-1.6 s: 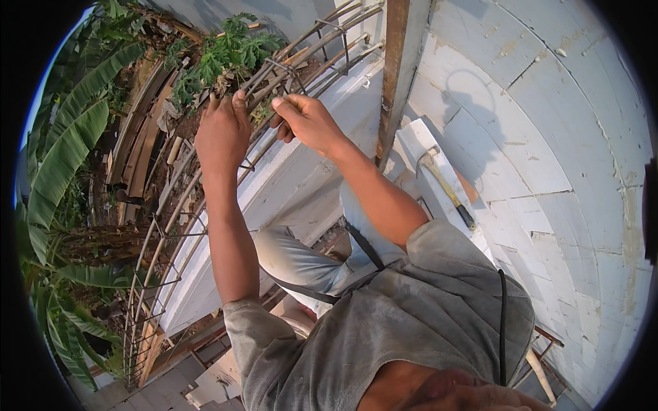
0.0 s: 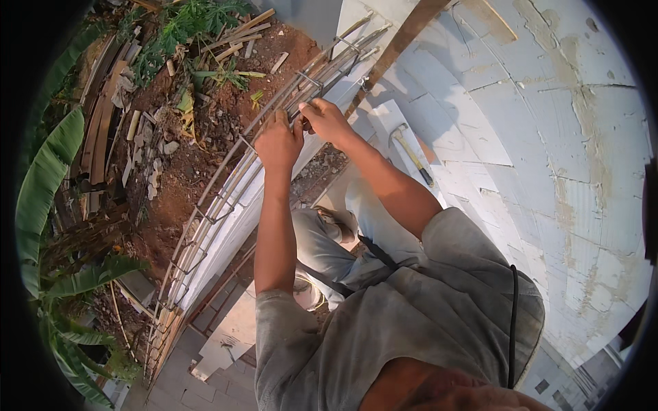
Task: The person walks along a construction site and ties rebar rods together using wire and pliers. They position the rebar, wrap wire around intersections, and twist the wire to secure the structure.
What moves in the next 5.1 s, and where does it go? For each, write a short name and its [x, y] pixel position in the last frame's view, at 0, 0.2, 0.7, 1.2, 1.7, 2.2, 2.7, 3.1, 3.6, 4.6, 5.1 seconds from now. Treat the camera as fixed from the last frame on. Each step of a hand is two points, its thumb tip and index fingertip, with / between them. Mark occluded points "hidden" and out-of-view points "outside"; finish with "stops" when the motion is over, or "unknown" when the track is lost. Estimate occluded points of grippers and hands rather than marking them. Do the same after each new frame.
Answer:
left hand: [298, 120]/[282, 120] [294, 132]/[277, 117] [294, 129]/[278, 131] [293, 123]/[280, 143] [296, 125]/[282, 144] [298, 123]/[284, 144] [291, 128]/[278, 139] [284, 138]/[261, 106] [279, 141]/[259, 105] [276, 137]/[256, 110] [279, 139]/[262, 115]
right hand: [301, 109]/[303, 117] [326, 135]/[333, 140] [337, 67]/[337, 78] [338, 52]/[337, 74] [342, 51]/[343, 74] [345, 53]/[346, 76] [334, 71]/[333, 85] [322, 76]/[319, 87] [317, 80]/[318, 90] [340, 95]/[335, 100] [335, 97]/[330, 102]

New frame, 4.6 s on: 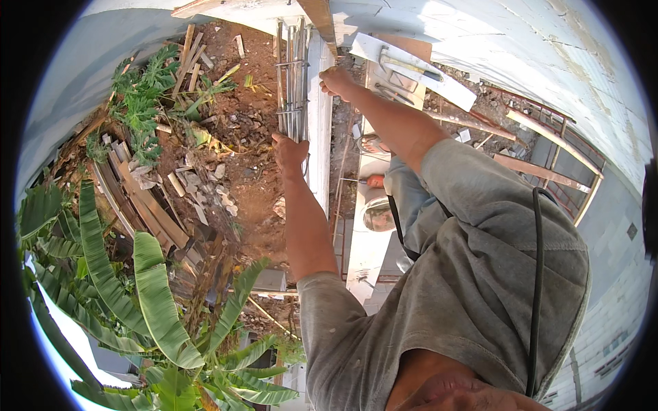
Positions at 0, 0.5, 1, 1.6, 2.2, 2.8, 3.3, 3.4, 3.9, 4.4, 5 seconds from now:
left hand: [303, 144]/[274, 135] [306, 143]/[281, 136] [308, 143]/[283, 136] [278, 130]/[279, 136] [297, 124]/[297, 128] [302, 123]/[304, 120] [307, 117]/[309, 131] [307, 120]/[307, 132] [300, 115]/[305, 126] [300, 126]/[297, 120] [298, 123]/[297, 125]
right hand: [320, 75]/[320, 81] [317, 74]/[317, 81] [310, 63]/[308, 69] [308, 85]/[308, 84] [292, 72]/[294, 78] [298, 82]/[296, 78] [297, 82]/[298, 79] [300, 82]/[304, 75] [308, 87]/[299, 86] [297, 86]/[297, 84] [293, 82]/[292, 83]

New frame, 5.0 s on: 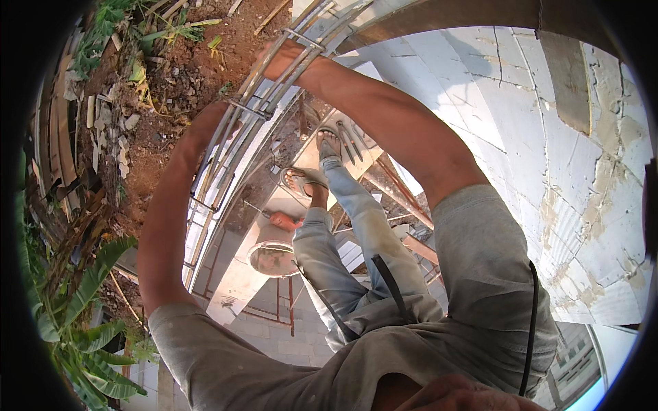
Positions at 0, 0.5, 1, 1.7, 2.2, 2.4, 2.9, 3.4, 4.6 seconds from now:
claw hammer with yellow and black handle: hidden hidden hidden [392, 120] [417, 135] [441, 102] outside hidden outside
left hand: [238, 121]/[234, 124] [238, 113]/[240, 122] [235, 120]/[234, 119] [227, 118]/[229, 116] [245, 111]/[244, 111] [249, 106]/[250, 105] [250, 109]/[255, 108] [239, 108]/[241, 108] [251, 121]/[254, 114]
right hand: [267, 68]/[263, 68] [264, 84]/[271, 71] [260, 81]/[267, 70] [368, 127]/[371, 121] [409, 137]/[413, 138] [407, 115]/[407, 95] outside unknown

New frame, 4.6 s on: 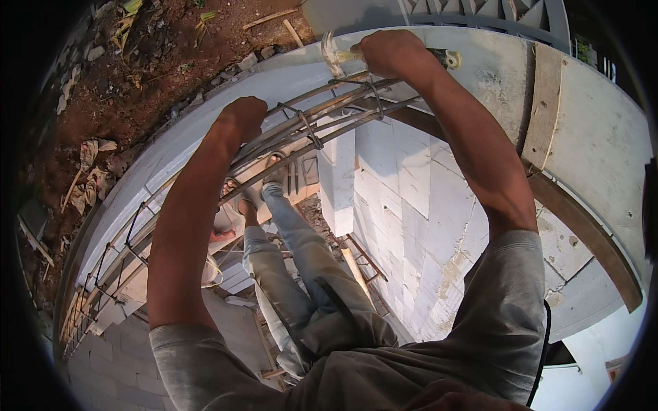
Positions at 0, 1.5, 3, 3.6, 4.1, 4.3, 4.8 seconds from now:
claw hammer with yellow and black handle: [382, 55] [356, 240] [348, 177] [349, 171] [351, 169] [351, 169] hidden
left hand: [249, 126]/[253, 121] [231, 89]/[224, 85] [266, 104]/[244, 113] [284, 109]/[248, 108] [276, 105]/[253, 101] [260, 104]/[247, 100] [255, 118]/[247, 115]
right hand: [377, 55]/[370, 52] [351, 249]/[356, 249] [344, 181]/[350, 178] [345, 176]/[357, 170] stops

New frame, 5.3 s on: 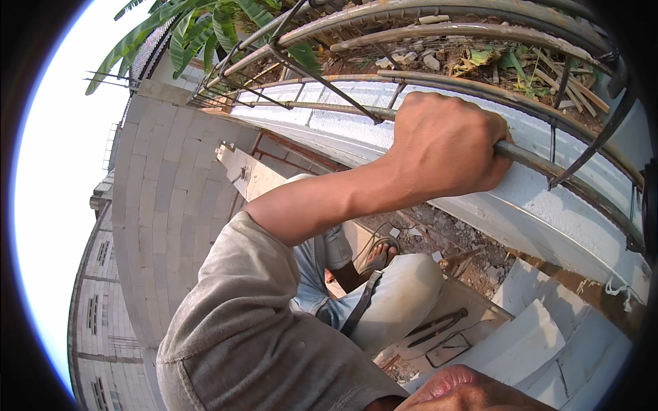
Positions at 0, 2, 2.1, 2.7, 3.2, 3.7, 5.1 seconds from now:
claw hammer with yellow and black handle: hidden [461, 400] [460, 402] hidden hidden outside outside
left hand: [483, 152]/[489, 137] [507, 145]/[491, 131] [510, 151]/[492, 134] [522, 158]/[502, 137] [525, 163]/[506, 139] [518, 135]/[503, 107] [544, 164]/[512, 130]

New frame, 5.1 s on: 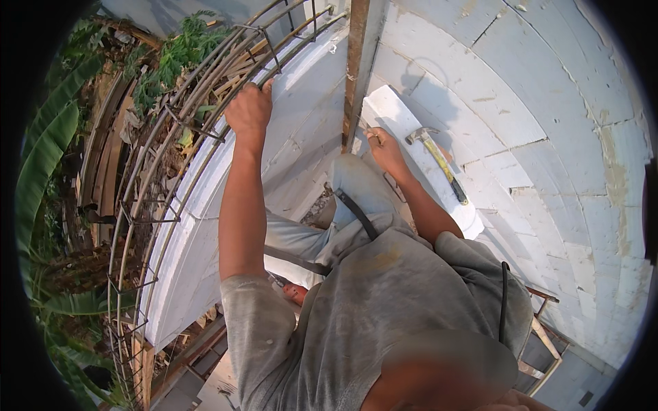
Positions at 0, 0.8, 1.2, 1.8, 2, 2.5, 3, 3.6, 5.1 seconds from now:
thin tie wire: [365, 126] [291, 82] [300, 76] [281, 89] [271, 89] [266, 106] [250, 122] [239, 130] [295, 72]
left hand: [273, 81]/[253, 95] [269, 78]/[257, 95] [253, 76]/[252, 99] [254, 75]/[256, 97] [252, 75]/[255, 96] [239, 84]/[237, 96] [223, 149]/[200, 135] [232, 142]/[214, 133] [263, 65]/[259, 82]
right hand: [370, 135]/[368, 129] [295, 98]/[291, 89] [308, 97]/[308, 85] [289, 102]/[287, 92] [278, 102]/[274, 95] [282, 118]/[276, 114] [267, 133]/[260, 124] [249, 141]/[244, 137] [309, 80]/[301, 75]

